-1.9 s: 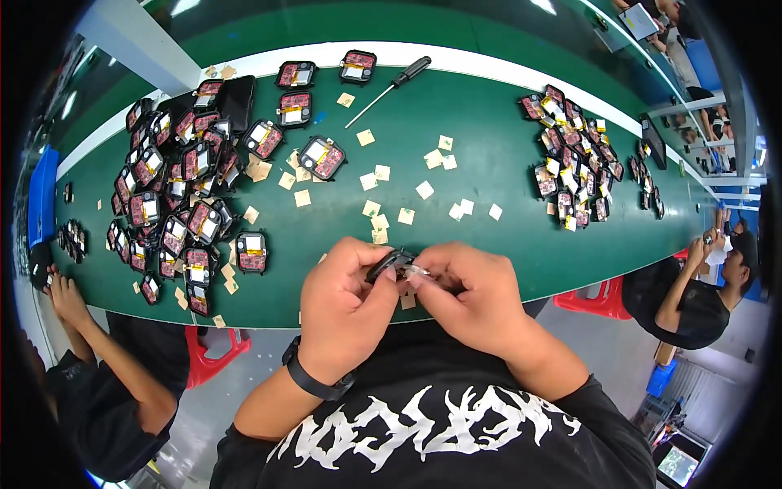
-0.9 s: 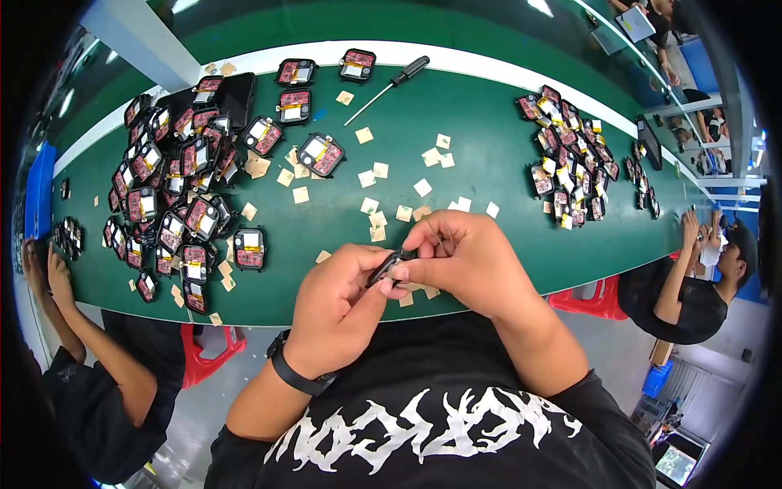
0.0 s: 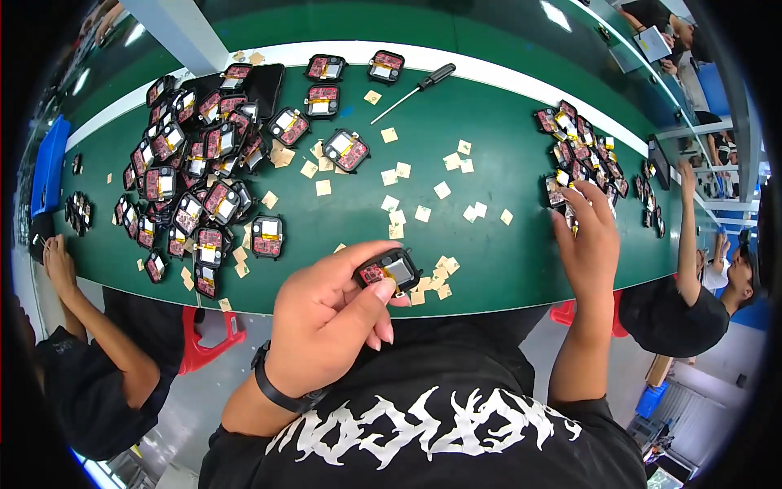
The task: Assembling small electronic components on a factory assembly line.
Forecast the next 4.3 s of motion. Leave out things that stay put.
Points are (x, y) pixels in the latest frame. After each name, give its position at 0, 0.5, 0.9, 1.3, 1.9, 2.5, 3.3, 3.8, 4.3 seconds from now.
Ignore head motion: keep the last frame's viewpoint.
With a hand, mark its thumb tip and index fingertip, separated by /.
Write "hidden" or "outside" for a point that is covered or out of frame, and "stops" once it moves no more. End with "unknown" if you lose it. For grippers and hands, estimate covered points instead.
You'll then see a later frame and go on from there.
black watch case with circuit board and battery: (389, 271) (377, 279) (375, 289) (376, 292) (383, 299) (396, 314) (401, 314) (374, 297) (179, 189)
black watch case with circuit board and battery: (555, 192) (528, 206) (506, 219) (506, 219) (506, 219) (506, 219) (506, 219) (506, 219) (513, 226)
metal tweezers: hidden hidden (505, 309) (482, 324) (435, 325) (410, 336) (412, 334) (551, 255) hidden
tan adhesive backing square: hidden hidden (481, 306) (466, 329) hidden hidden hidden hidden hidden
left hand: (382, 286)/(395, 251) (357, 303)/(375, 249) (354, 310)/(374, 257) (354, 313)/(376, 261) (363, 311)/(384, 265) (370, 327)/(403, 282) (380, 325)/(408, 279) (365, 301)/(377, 271) (179, 200)/(169, 188)
right hand: (562, 211)/(569, 192) (532, 231)/(530, 217) (468, 316)/(505, 295) (457, 338)/(492, 317) (470, 334)/(466, 313) (446, 343)/(442, 326) (454, 353)/(446, 331) (526, 251)/(540, 217) (499, 239)/(520, 203)

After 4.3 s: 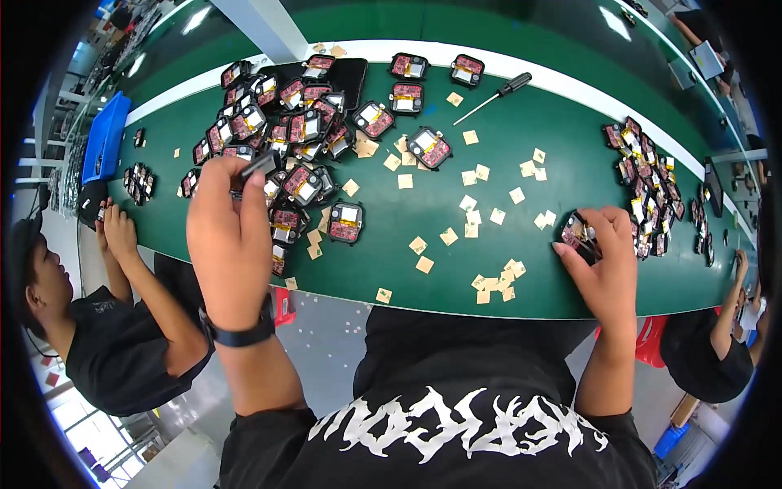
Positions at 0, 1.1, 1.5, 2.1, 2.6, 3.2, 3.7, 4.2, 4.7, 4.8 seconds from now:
black watch case with circuit board and battery: (259, 167) (268, 143) stops
black watch case with circuit board and battery: (579, 236) (501, 274) (501, 276) (504, 270) (492, 269) (493, 266) (499, 266) (499, 273) (490, 279) (488, 280)
metal tweezers: hidden (528, 293) (541, 287) (540, 320) (527, 295) (516, 333) (525, 310) (532, 287) (539, 265) (540, 271)
tan adhesive backing square: hidden hidden hidden hidden hidden hidden (543, 304) (552, 258) (534, 251) (533, 259)
left hand: (257, 179)/(247, 166) (486, 292)/(502, 252) (489, 296)/(503, 252) (487, 286)/(503, 253) (486, 285)/(498, 255) (483, 276)/(496, 255) (487, 280)/(500, 255) (483, 290)/(501, 257) stops
right hand: (563, 249)/(585, 215) (533, 300)/(538, 287) (525, 303)/(533, 296) (505, 295)/(523, 294) (504, 301)/(524, 291) (497, 298)/(509, 276) (509, 292)/(513, 278) (499, 282)/(507, 273) (490, 285)/(496, 280) (494, 285)/(496, 282)

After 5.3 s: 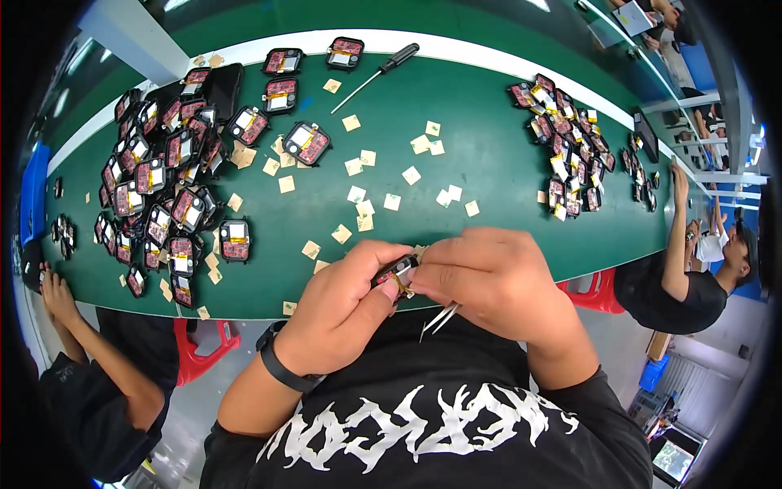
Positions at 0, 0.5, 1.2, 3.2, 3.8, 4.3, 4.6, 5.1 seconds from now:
black watch case with circuit board and battery: (396, 275) (396, 291) (224, 250) (165, 194) stops
black watch case with circuit board and battery: (555, 194) (555, 194) (562, 205) (407, 256) (405, 257) (403, 257) stops
metal tweezers: (440, 318) (448, 324) hidden (437, 271) (439, 277) (473, 261) (468, 265) (459, 273)
left hand: (389, 283)/(402, 256) (379, 286)/(406, 262) (231, 269)/(213, 233) (398, 271)/(399, 250) (394, 272)/(392, 255) (398, 268)/(402, 236) (400, 275)/(403, 247) (397, 276)/(404, 253)
right hand: (430, 289)/(423, 277) (417, 310)/(414, 285) (566, 220)/(572, 189) (438, 288)/(449, 268) (429, 277)/(442, 265) (432, 273)/(439, 245) (427, 278)/(432, 268) (419, 276)/(422, 273)

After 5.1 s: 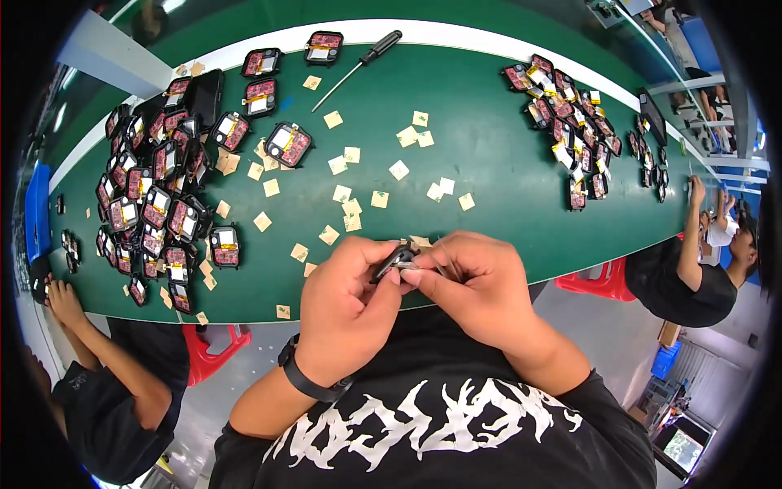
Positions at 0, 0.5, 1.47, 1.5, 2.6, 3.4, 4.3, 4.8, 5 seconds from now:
black watch case with circuit board and battery: (392, 263) (388, 267) (379, 281) (375, 281) hidden hidden hidden hidden hidden
black watch case with circuit board and battery: (577, 193) (577, 193) (577, 193) (577, 193) (482, 254) (395, 271) stops
metal tweezers: (455, 270) (448, 232) hidden hidden hidden (436, 273) (496, 258) (479, 249) (476, 257)
tan adhesive backing square: (424, 226) (420, 216) (492, 151) stops
left hand: (390, 274)/(396, 251) (388, 281)/(396, 255) (357, 306)/(377, 246) (356, 305)/(373, 246) (397, 299)/(394, 232) (401, 278)/(395, 256) (409, 281)/(410, 263) (401, 279)/(421, 253) (396, 277)/(416, 258)
right hand: (413, 274)/(415, 271) (403, 261)/(419, 259) (564, 190)/(591, 154) (563, 189)/(590, 154) (482, 277)/(500, 226) (418, 289)/(432, 289) (438, 278)/(451, 242) (430, 268)/(436, 256) (432, 277)/(435, 267)

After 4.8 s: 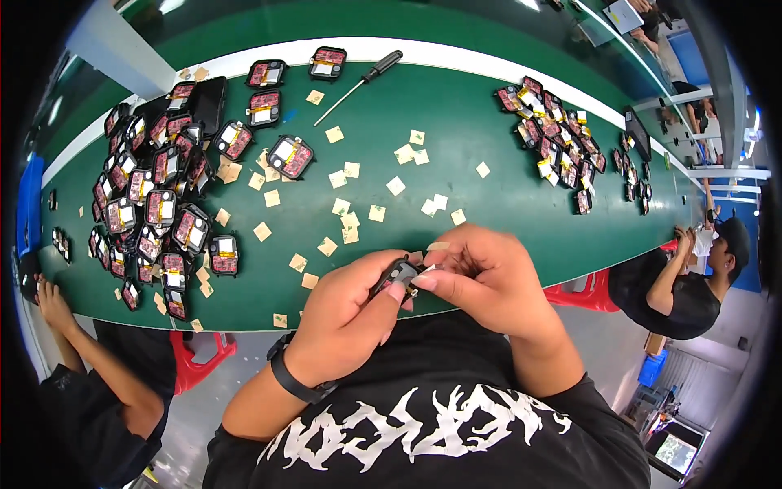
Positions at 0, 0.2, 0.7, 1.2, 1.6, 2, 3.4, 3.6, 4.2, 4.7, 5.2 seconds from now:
metal tweezers: (470, 262) (468, 269) (458, 291) (451, 274) (445, 259) (443, 259) hidden hidden hidden hidden hidden
tan adhesive backing square: (437, 247) (435, 256) (429, 278) (427, 262) (425, 248) (423, 236) (441, 289) (414, 300) (405, 302) (397, 304) (494, 254)
left hand: (397, 289)/(415, 265) (391, 288)/(410, 270) (397, 297)/(409, 266) (397, 300)/(415, 272) (396, 291)/(399, 256) (391, 295)/(389, 266) (384, 279)/(396, 245) (390, 282)/(397, 243) (385, 284)/(389, 240) (375, 284)/(383, 238) (371, 286)/(384, 236)
right hand: (425, 279)/(429, 268) (426, 288)/(429, 278) (421, 292)/(424, 284) (412, 289)/(434, 279) (404, 273)/(409, 273) (403, 276)/(403, 279) (434, 298)/(423, 270) (414, 310)/(408, 261) (402, 313)/(397, 257) (403, 314)/(392, 256) (473, 270)/(466, 243)

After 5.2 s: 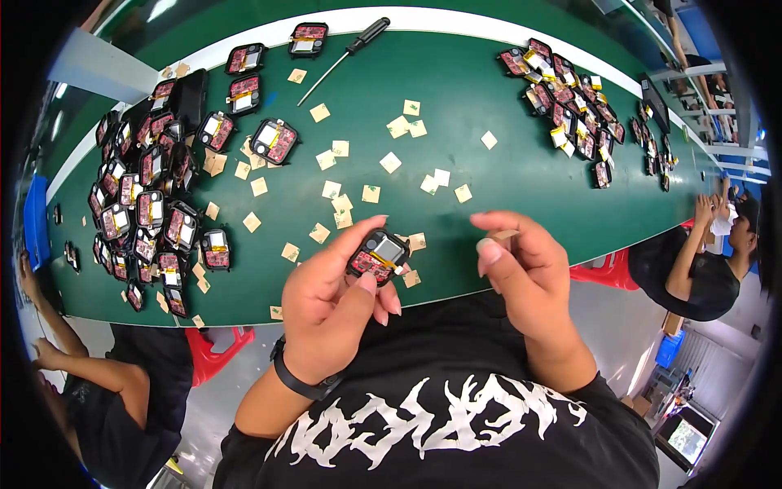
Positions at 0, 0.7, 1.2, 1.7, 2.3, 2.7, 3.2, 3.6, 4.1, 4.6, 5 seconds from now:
black watch case with circuit board and battery: (378, 257) (161, 242) hidden hidden hidden hidden hidden hidden hidden hidden hidden
black watch case with circuit board and battery: (601, 175) (599, 196) (606, 195) (479, 287) (402, 253) (397, 252) (402, 252) (399, 249) (413, 241) (407, 254) (408, 261)
metal tweezers: hidden hidden hidden hidden hidden (461, 302) (448, 283) (446, 262) (446, 239) (483, 254) hidden
tan adhesive backing square: (502, 235) hidden hidden (489, 295) (449, 256) hidden hidden hidden hidden hidden hidden
tan adhesive backing square: hidden hidden hidden hidden hidden (400, 249) (404, 246) (408, 244) (440, 233) (474, 221) (469, 263)
left hand: (366, 275)/(379, 219) (162, 250)/(145, 225) (132, 230)/(105, 220) (438, 297)/(445, 241) (403, 267)/(409, 226) (398, 267)/(403, 226) (396, 267)/(398, 229) (400, 261)/(406, 228) (406, 268)/(419, 229) (404, 267)/(416, 230) (405, 270)/(419, 237)
right hand: (479, 252)/(470, 223) (581, 188)/(606, 174) (593, 188)/(602, 184) (471, 308)/(480, 271) (447, 251)/(440, 296) (447, 256)/(422, 279) (422, 279)/(430, 273) (424, 278)/(441, 271) (415, 259)/(414, 228) (444, 271)/(450, 266) (440, 287)/(448, 268)

